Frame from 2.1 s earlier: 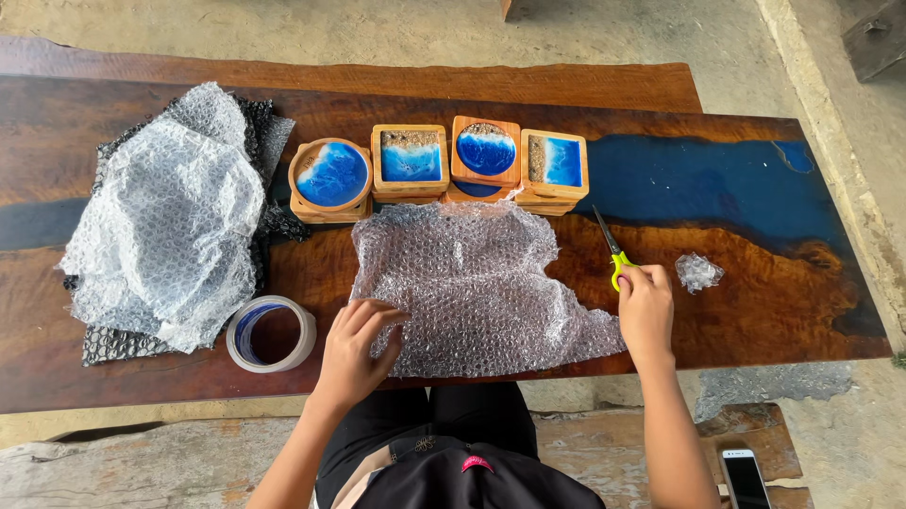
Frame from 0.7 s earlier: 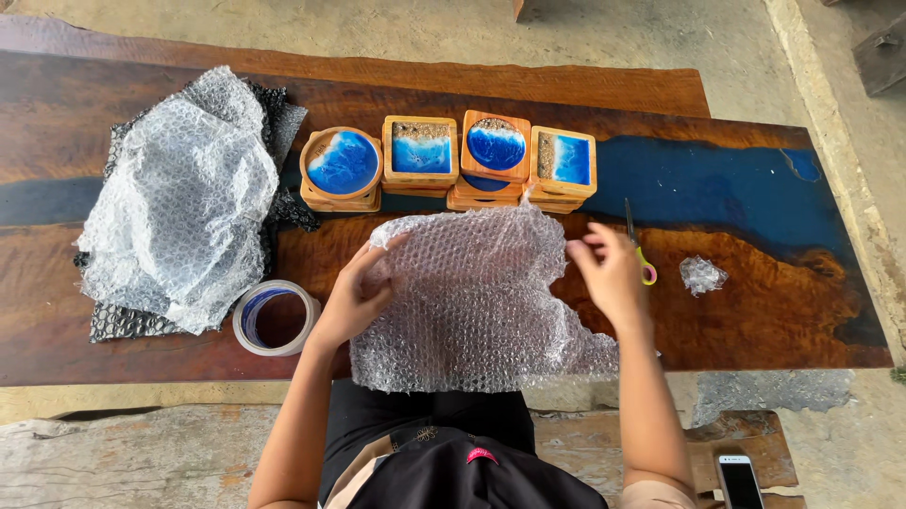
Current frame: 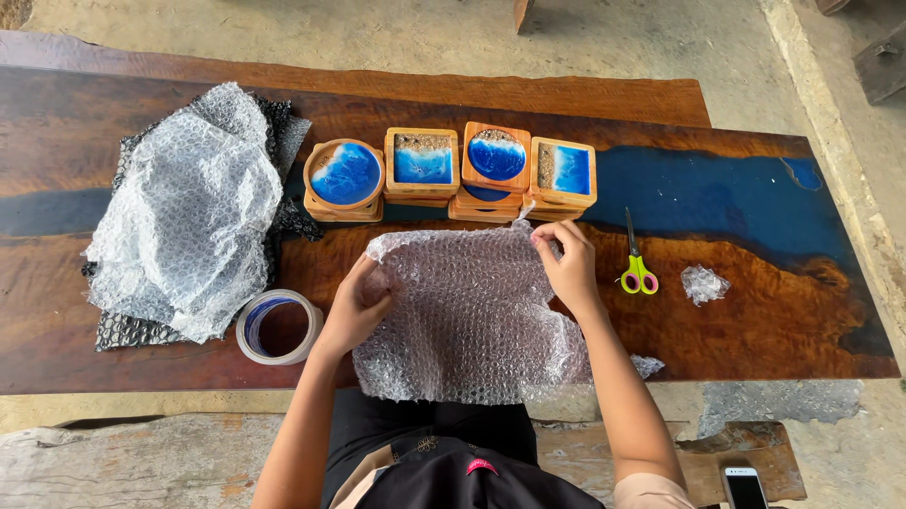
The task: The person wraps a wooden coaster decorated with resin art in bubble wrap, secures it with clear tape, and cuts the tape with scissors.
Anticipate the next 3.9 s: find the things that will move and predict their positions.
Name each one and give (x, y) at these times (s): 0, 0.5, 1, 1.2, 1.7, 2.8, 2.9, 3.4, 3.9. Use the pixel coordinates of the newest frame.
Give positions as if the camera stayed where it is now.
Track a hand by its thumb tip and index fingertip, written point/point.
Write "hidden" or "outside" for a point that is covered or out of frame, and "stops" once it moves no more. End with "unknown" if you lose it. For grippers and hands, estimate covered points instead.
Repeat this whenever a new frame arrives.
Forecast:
square wooden resin coaster: (563, 170) (563, 170) (565, 170) (573, 174) (540, 273) (479, 307) (478, 304) (469, 304) (452, 301)
left hand: (387, 300)/(392, 244) (384, 305)/(400, 253) (396, 294)/(396, 250) (395, 293)/(394, 251) (404, 289)/(407, 261) (424, 310)/(428, 290) (423, 311)/(426, 291) (423, 315)/(423, 296) (412, 311)/(417, 295)
right hand: (529, 241)/(529, 240) (552, 229)/(565, 220) (551, 203)/(573, 159) (561, 209)/(588, 165) (542, 305)/(548, 259) (435, 301)/(463, 286) (436, 294)/(460, 282) (434, 295)/(458, 275) (437, 342)/(438, 280)

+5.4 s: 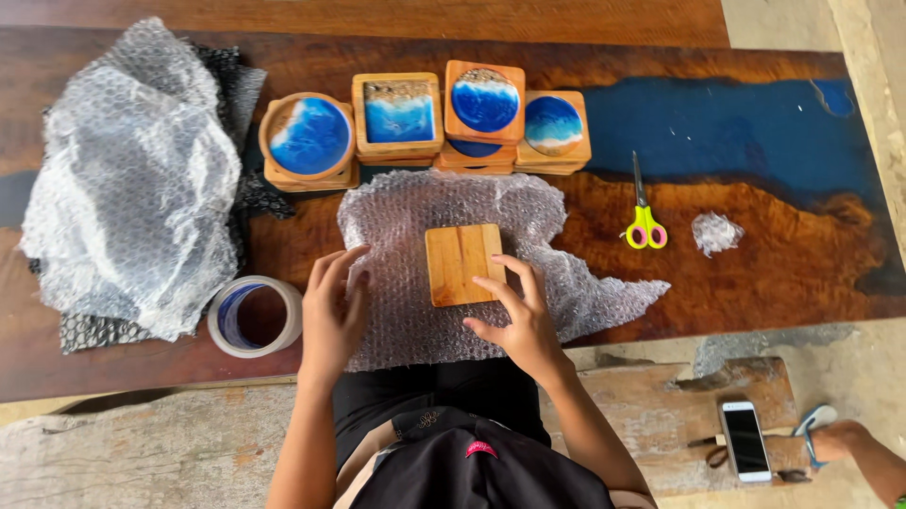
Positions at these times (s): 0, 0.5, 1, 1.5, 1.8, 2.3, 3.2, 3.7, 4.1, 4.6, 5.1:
clear bubble wrap sheet: (456, 271) (472, 280) (475, 278) (506, 285) (507, 285) (507, 283) (509, 269) (517, 267) (524, 273) (531, 272) (518, 272)
square wooden resin coaster: (466, 264) (482, 275) (479, 278) (471, 286) (477, 282) (472, 282) (478, 271) (488, 263) (489, 267) (498, 267) (487, 268)
small scrap of clear tape: hidden hidden hidden hidden hidden hidden (513, 253) (528, 258) (655, 222) (735, 252) hidden
left hand: (368, 278)/(370, 248) (373, 262)/(382, 251) (376, 260)/(392, 253) (470, 277)/(476, 233) (473, 274)/(476, 251) (496, 320)/(477, 249) (511, 309)/(492, 255) (527, 298)/(515, 244) (523, 302)/(512, 248) (533, 299)/(524, 245) (524, 301)/(514, 248)
right hand: (462, 322)/(473, 279) (464, 314)/(457, 284) (464, 316)/(456, 286) (493, 265)/(494, 252) (498, 269)/(515, 259) (488, 282)/(488, 280) (511, 262)/(520, 244) (528, 257)/(538, 249) (638, 226)/(644, 229) (737, 254)/(750, 247) (725, 262)/(727, 246)

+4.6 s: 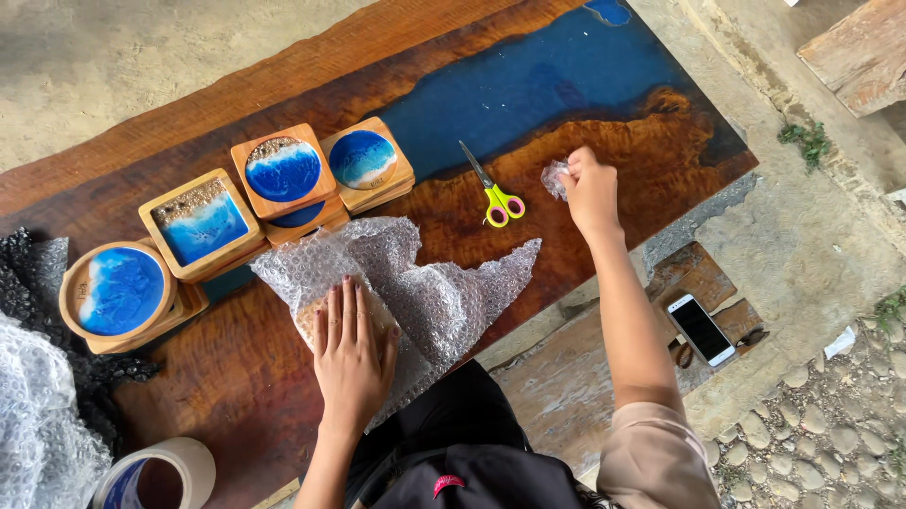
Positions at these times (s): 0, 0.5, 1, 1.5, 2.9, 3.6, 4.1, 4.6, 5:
clear bubble wrap sheet: (385, 300) (381, 302) (369, 322) (363, 325) (369, 324) (343, 337) (330, 344) (326, 344) (314, 352)
square wooden resin coaster: (344, 318) (344, 319) (330, 333) (334, 338) (324, 348) (322, 349) (298, 365) (320, 347) (315, 352)
left hand: (395, 326)/(357, 283) (396, 328)/(358, 286) (388, 345)/(338, 297) (290, 301)/(258, 299) (362, 340)/(327, 298) (357, 345)/(326, 300) (309, 353)/(314, 331) (310, 339)/(300, 314) (320, 363)/(298, 318)
right hand: (565, 174)/(570, 162) (554, 189)/(550, 173) (376, 311)/(364, 305) (361, 327)/(346, 321) (404, 304)/(425, 285) (361, 342)/(343, 314) (351, 329)/(340, 322) (321, 438)/(293, 383) (348, 377)/(326, 379)

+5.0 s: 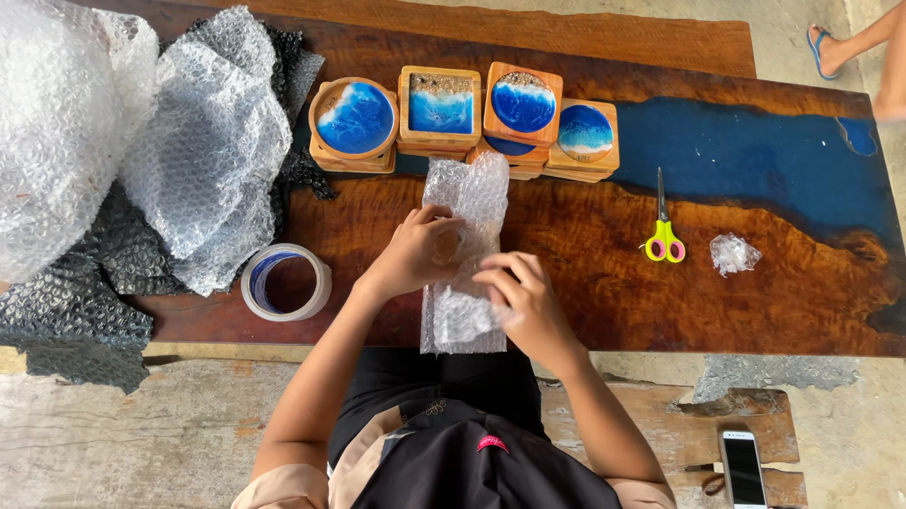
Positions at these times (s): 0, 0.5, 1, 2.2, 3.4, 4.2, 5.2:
clear bubble wrap sheet: (466, 257) (464, 252) (461, 260) (465, 261) (489, 248) (488, 239) (487, 240)
yellow-handled scissors: (662, 226) (662, 226) (662, 226) (664, 223) (525, 388) (497, 362) (492, 352)
square wooden resin coaster: (462, 259) (463, 257) (461, 258) (465, 258) (485, 247) stops
left hand: (458, 270)/(460, 225) (440, 284)/(460, 256) (458, 275)/(459, 250) (451, 291)/(459, 259) (459, 301)/(475, 304) (474, 322)/(471, 303) (474, 336)/(473, 311)
right hand: (488, 293)/(472, 282) (470, 320)/(443, 310) (472, 267)/(476, 261) (657, 244)/(672, 240) (519, 439)/(525, 417) (490, 387)/(497, 391) (480, 383)/(479, 380)

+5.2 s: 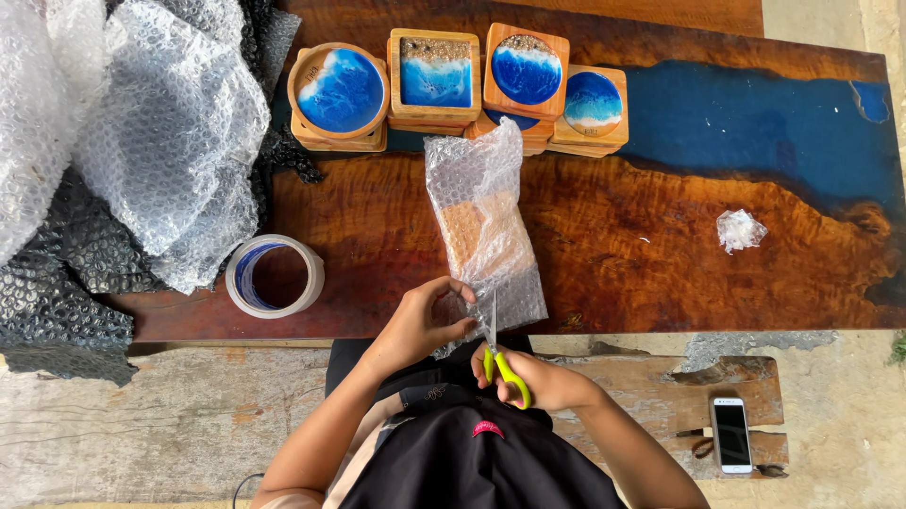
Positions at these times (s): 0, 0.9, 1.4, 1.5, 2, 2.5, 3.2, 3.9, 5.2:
left hand: (473, 333)/(472, 307) (477, 320)/(467, 311) (474, 328)/(470, 310) (470, 328)/(466, 310) (472, 323)/(468, 314) (474, 328)/(472, 318) (471, 313)/(465, 309) (471, 316)/(451, 315) (470, 311)/(460, 303)
right hand: (481, 384)/(479, 377) (494, 377)/(486, 388) (475, 399)/(485, 387) (477, 398)/(485, 388) (474, 391)/(490, 382) (472, 401)/(483, 382) (481, 405)/(480, 385) (493, 375)/(485, 386) (460, 385)/(479, 377)

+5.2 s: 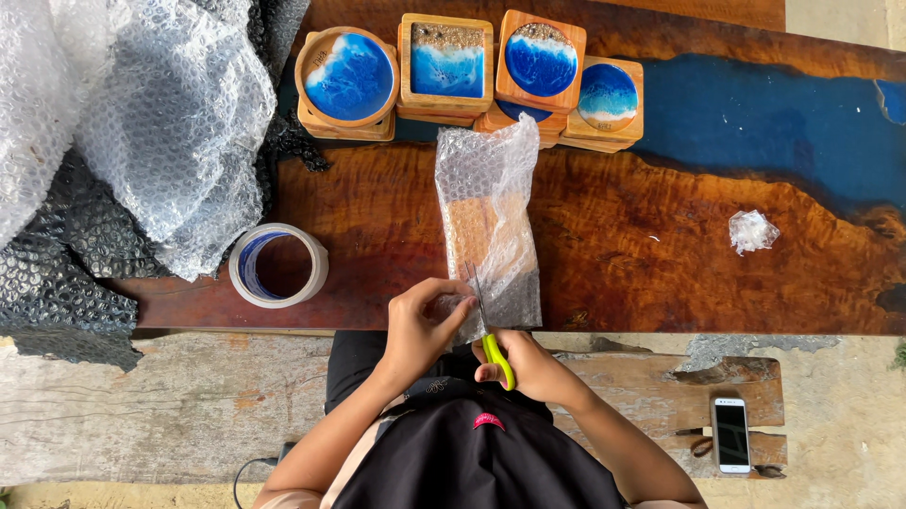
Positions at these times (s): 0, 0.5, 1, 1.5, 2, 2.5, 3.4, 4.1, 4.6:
yellow-handled scissors: (488, 338) (486, 335) (486, 332) (547, 387) (626, 256) (613, 245) (634, 275) stops
small bubble wrap offcut: hidden hidden hidden (401, 307) (304, 273) (356, 194) (345, 204) stops
coaster stack with round top coaster: (347, 83) (347, 83) (347, 83) (347, 83) (347, 83) (347, 83) (342, 93) (346, 43) (344, 49)
coaster stack with square resin inlay: (446, 66) (446, 66) (446, 66) (446, 66) (446, 66) (446, 66) (446, 77) (449, 43) (446, 53)
tall coaster stack with dark blue circle: (538, 71) (538, 71) (538, 71) (538, 71) (538, 71) (538, 71) (540, 81) (534, 49) (535, 56)
short coaster stack with turquoise circle: (606, 102) (606, 102) (606, 102) (606, 102) (606, 102) (606, 102) (609, 109) (607, 75) (607, 82)
left hand: (478, 303)/(468, 294) (472, 309)/(473, 303) (476, 320)/(473, 310) (407, 301)/(418, 302) (266, 286)/(267, 254) (408, 244)/(352, 188) (440, 188)/(404, 119) (426, 100)/(397, 29) (423, 148)/(391, 66)
right hand: (466, 376)/(485, 368) (467, 375)/(486, 370) (465, 361)/(480, 361) (513, 425)/(535, 401) (625, 271)/(638, 258) (607, 264)/(623, 256) (532, 183)/(565, 128) (536, 116)/(563, 53) (541, 143)/(584, 68)

